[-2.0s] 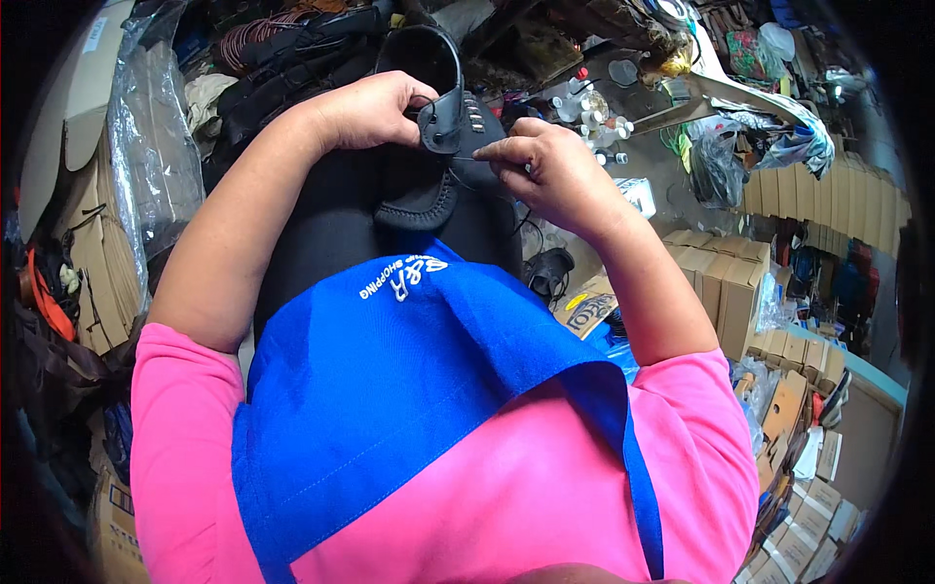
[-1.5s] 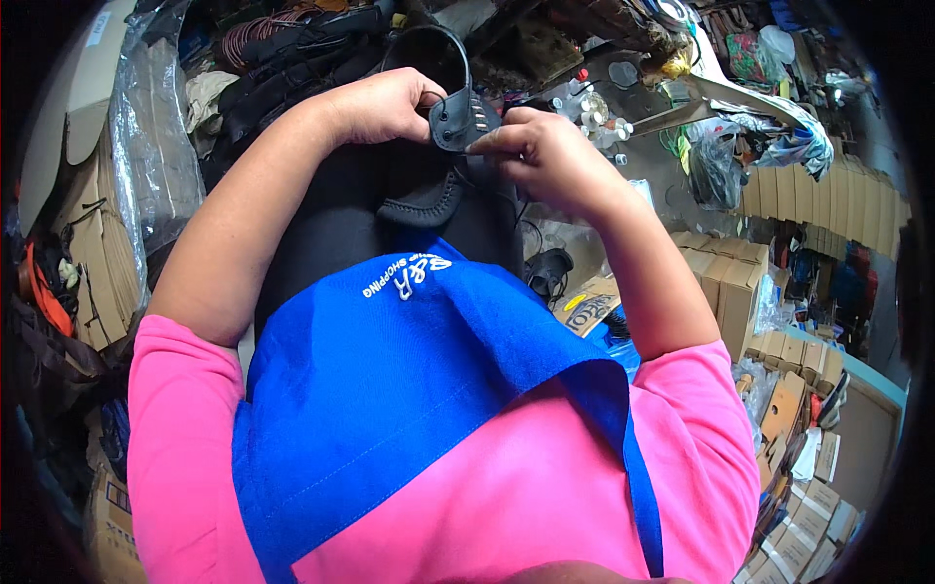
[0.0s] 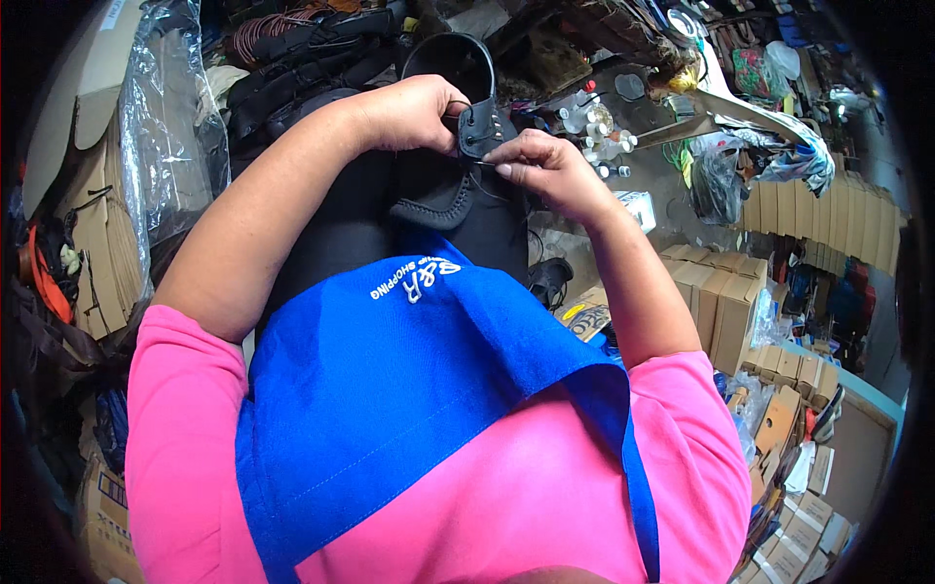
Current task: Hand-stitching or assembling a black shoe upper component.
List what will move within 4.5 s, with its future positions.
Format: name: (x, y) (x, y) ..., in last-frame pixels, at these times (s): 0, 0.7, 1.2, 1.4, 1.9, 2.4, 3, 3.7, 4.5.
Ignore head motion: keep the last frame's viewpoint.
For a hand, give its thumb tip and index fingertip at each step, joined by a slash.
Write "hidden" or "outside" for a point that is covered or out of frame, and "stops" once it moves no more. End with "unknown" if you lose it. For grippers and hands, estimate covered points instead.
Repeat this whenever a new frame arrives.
black leather shoe upper: (446, 139) (447, 141) (429, 132) stops
metal sewing needle: hidden hidden hidden hidden (415, 154) (436, 149) (455, 149) (476, 150) (483, 153)
black thread: (484, 182) (488, 180) (362, 143) (363, 143) (435, 155) (447, 154) hidden hidden (434, 169)
left hand: (454, 152)/(462, 141) (454, 148)/(463, 134) (255, 112)/(283, 90) (256, 108)/(276, 85) (390, 160)/(403, 147) (400, 151)/(417, 146) (417, 147)/(424, 141) (447, 155)/(440, 139) (418, 159)/(417, 145)
right hand: (501, 173)/(488, 162) (496, 172)/(488, 160) (488, 176)/(473, 156) (489, 183)/(472, 159) (493, 177)/(475, 156) (492, 162)/(473, 151) (490, 166)/(471, 153) (476, 169)/(467, 145) (482, 186)/(490, 167)

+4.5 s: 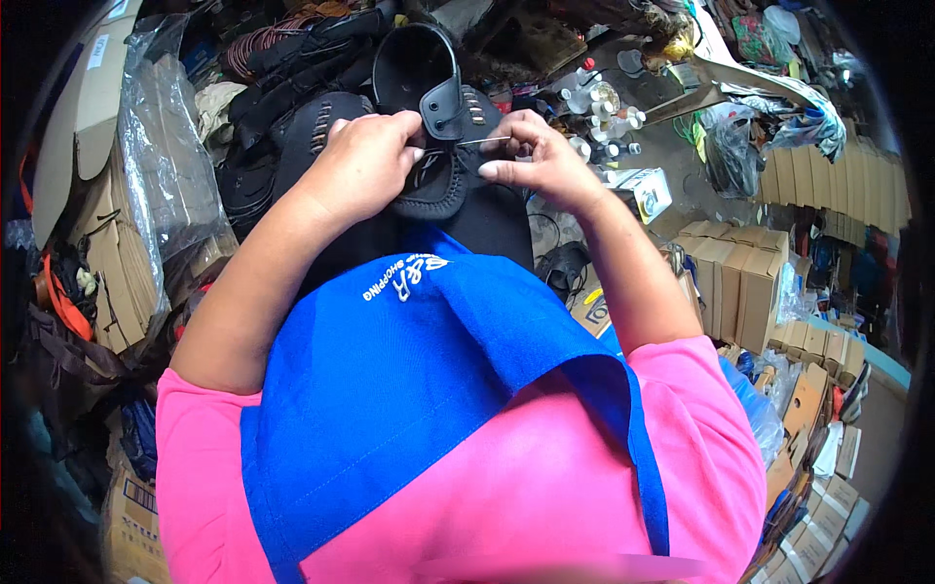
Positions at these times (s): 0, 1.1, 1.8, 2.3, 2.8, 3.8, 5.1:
black thread: (431, 161) (422, 163) (375, 155) (480, 151) (483, 153) hidden (370, 132)
left hand: (413, 152)/(411, 139) (365, 186)/(377, 175) (221, 144)/(226, 163) (425, 134)/(436, 82) (445, 140)/(447, 118) (418, 150)/(427, 138) (302, 129)/(275, 123)
right hand: (480, 174)/(488, 154) (515, 150)/(502, 145) (610, 89)/(604, 104) (490, 137)/(480, 123) (492, 139)/(484, 130) (477, 157)/(473, 151) (488, 145)/(487, 152)

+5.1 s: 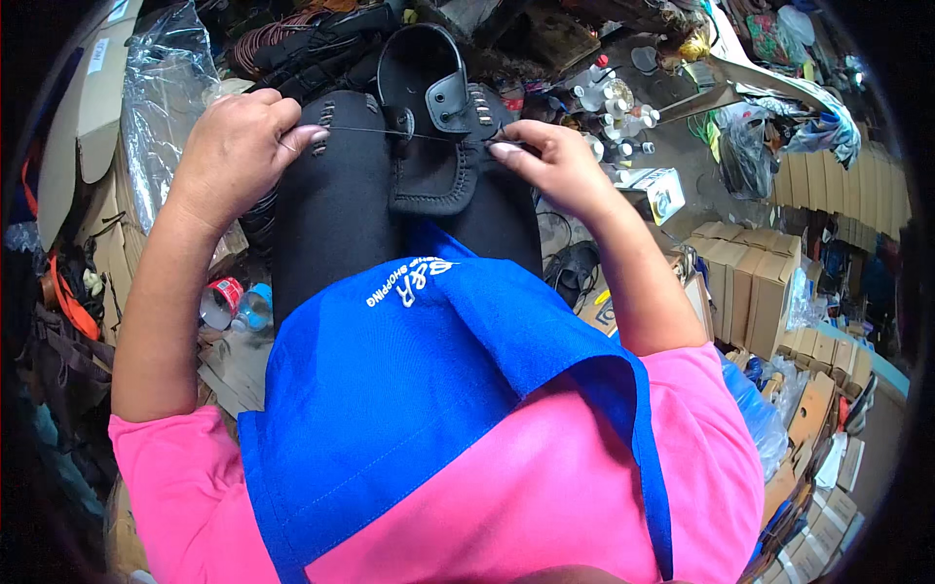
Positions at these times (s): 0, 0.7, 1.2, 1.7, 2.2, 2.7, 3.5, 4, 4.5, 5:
metal sewing needle: hidden hidden hidden (511, 140) (471, 140) (483, 131) (492, 137) stops
black thread: (377, 131) (486, 150) (490, 161) (496, 176) (479, 164) (486, 161) (498, 157) stops
left hand: (307, 129)/(280, 123) (463, 105)/(445, 86) (446, 146)/(447, 125) (443, 146)/(442, 129) (433, 143)/(442, 130) (457, 128)/(463, 112) (460, 125)/(472, 117) (455, 130)/(468, 120) (456, 131)/(474, 125) unknown
right hand: (498, 146)/(498, 152) (503, 170)/(517, 172) (470, 156)/(489, 147) (537, 181)/(555, 180) (517, 155)/(495, 137) (522, 136)/(502, 124) (529, 133)/(502, 124) (516, 145)/(497, 132) (525, 142)/(507, 133) (521, 125)/(506, 121)

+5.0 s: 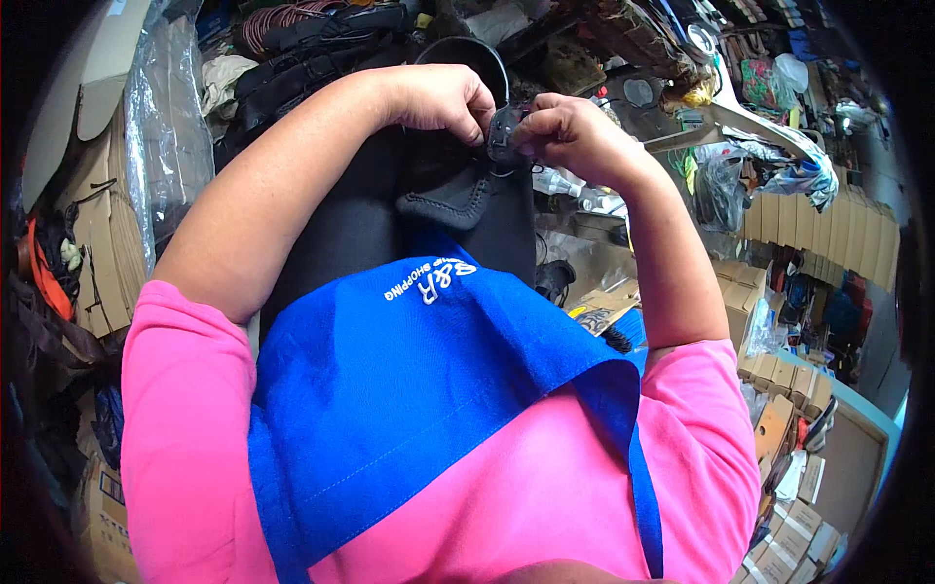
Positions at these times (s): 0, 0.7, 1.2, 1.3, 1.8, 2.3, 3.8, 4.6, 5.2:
metal sewing needle: hidden hidden hidden hidden (456, 157) (468, 151) hidden (499, 145) hidden
black thread: (503, 172) (500, 174) (395, 123) (381, 132) (476, 155) (508, 171) (501, 170) (496, 162) hidden
right hand: (532, 150)/(519, 144) (511, 167)/(508, 156) (522, 172)/(509, 154) (527, 171)/(507, 152) (530, 170)/(510, 151) (525, 152)/(510, 148) (512, 162)/(491, 142) (504, 163)/(488, 140) (481, 161)/(486, 153)

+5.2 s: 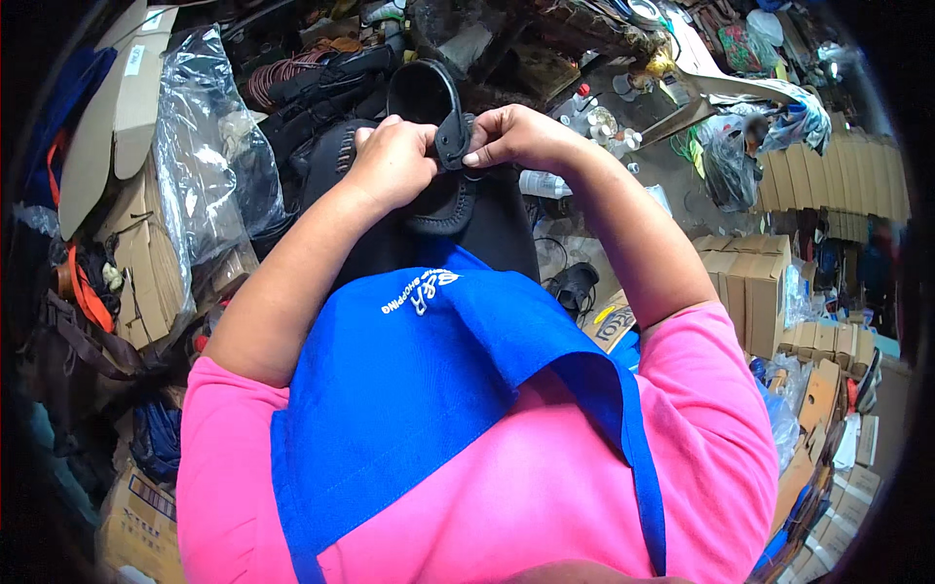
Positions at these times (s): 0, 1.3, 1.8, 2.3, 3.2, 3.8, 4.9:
metal sewing needle: hidden hidden (511, 151) (552, 105) (477, 156) (480, 160) hidden
metal sewing needle: hidden hidden (377, 200) (277, 156) hidden hidden hidden
black thread: hidden hidden (486, 158) (365, 160) hidden hidden hidden
left hand: (440, 162)/(439, 150) (436, 172)/(431, 165) (342, 217)/(356, 203) (251, 123)/(269, 132) (438, 162)/(444, 131) (453, 156)/(459, 141) (450, 158)/(451, 139)
right hand: (466, 164)/(470, 158) (501, 142)/(500, 129) (540, 156)/(536, 149) (572, 83)/(561, 89) (491, 159)/(485, 148) (487, 166)/(481, 155) (485, 161)/(488, 158)

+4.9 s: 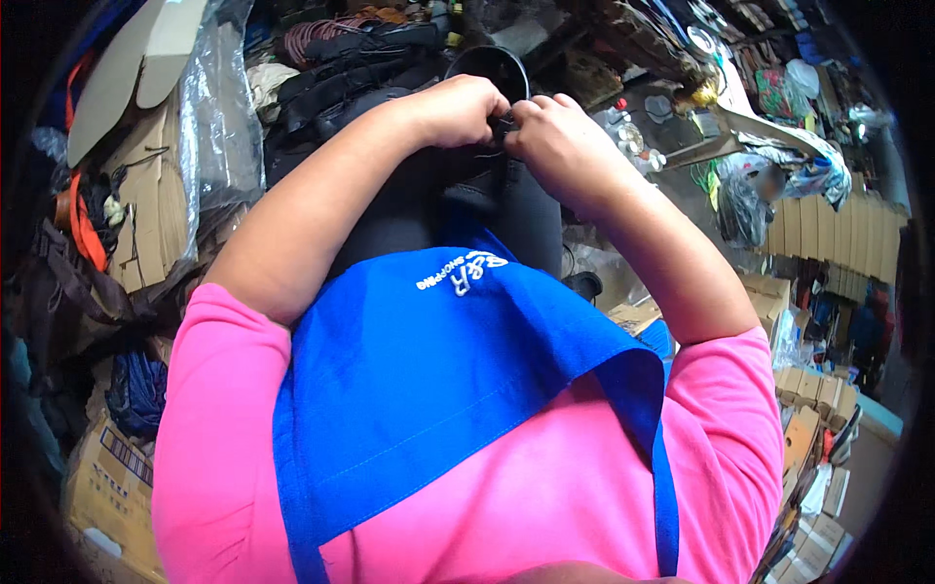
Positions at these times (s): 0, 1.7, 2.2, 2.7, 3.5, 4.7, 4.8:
metal sewing needle: hidden hidden hidden (447, 141) (495, 145) hidden hidden
black thread: hidden (508, 168) (542, 175) (494, 159) hidden (516, 163) (515, 162)
left hand: (486, 145)/(490, 126) (493, 158)/(491, 141) (486, 152)/(480, 132) (441, 161)/(451, 123) (446, 150)/(486, 135) (456, 144)/(467, 137) (457, 142)/(467, 136)
right hand: (525, 154)/(526, 152) (518, 160)/(520, 162) (594, 175)/(593, 192) (546, 173)/(531, 156) (536, 173)/(497, 119) (536, 164)/(530, 139) (533, 166)/(529, 150)

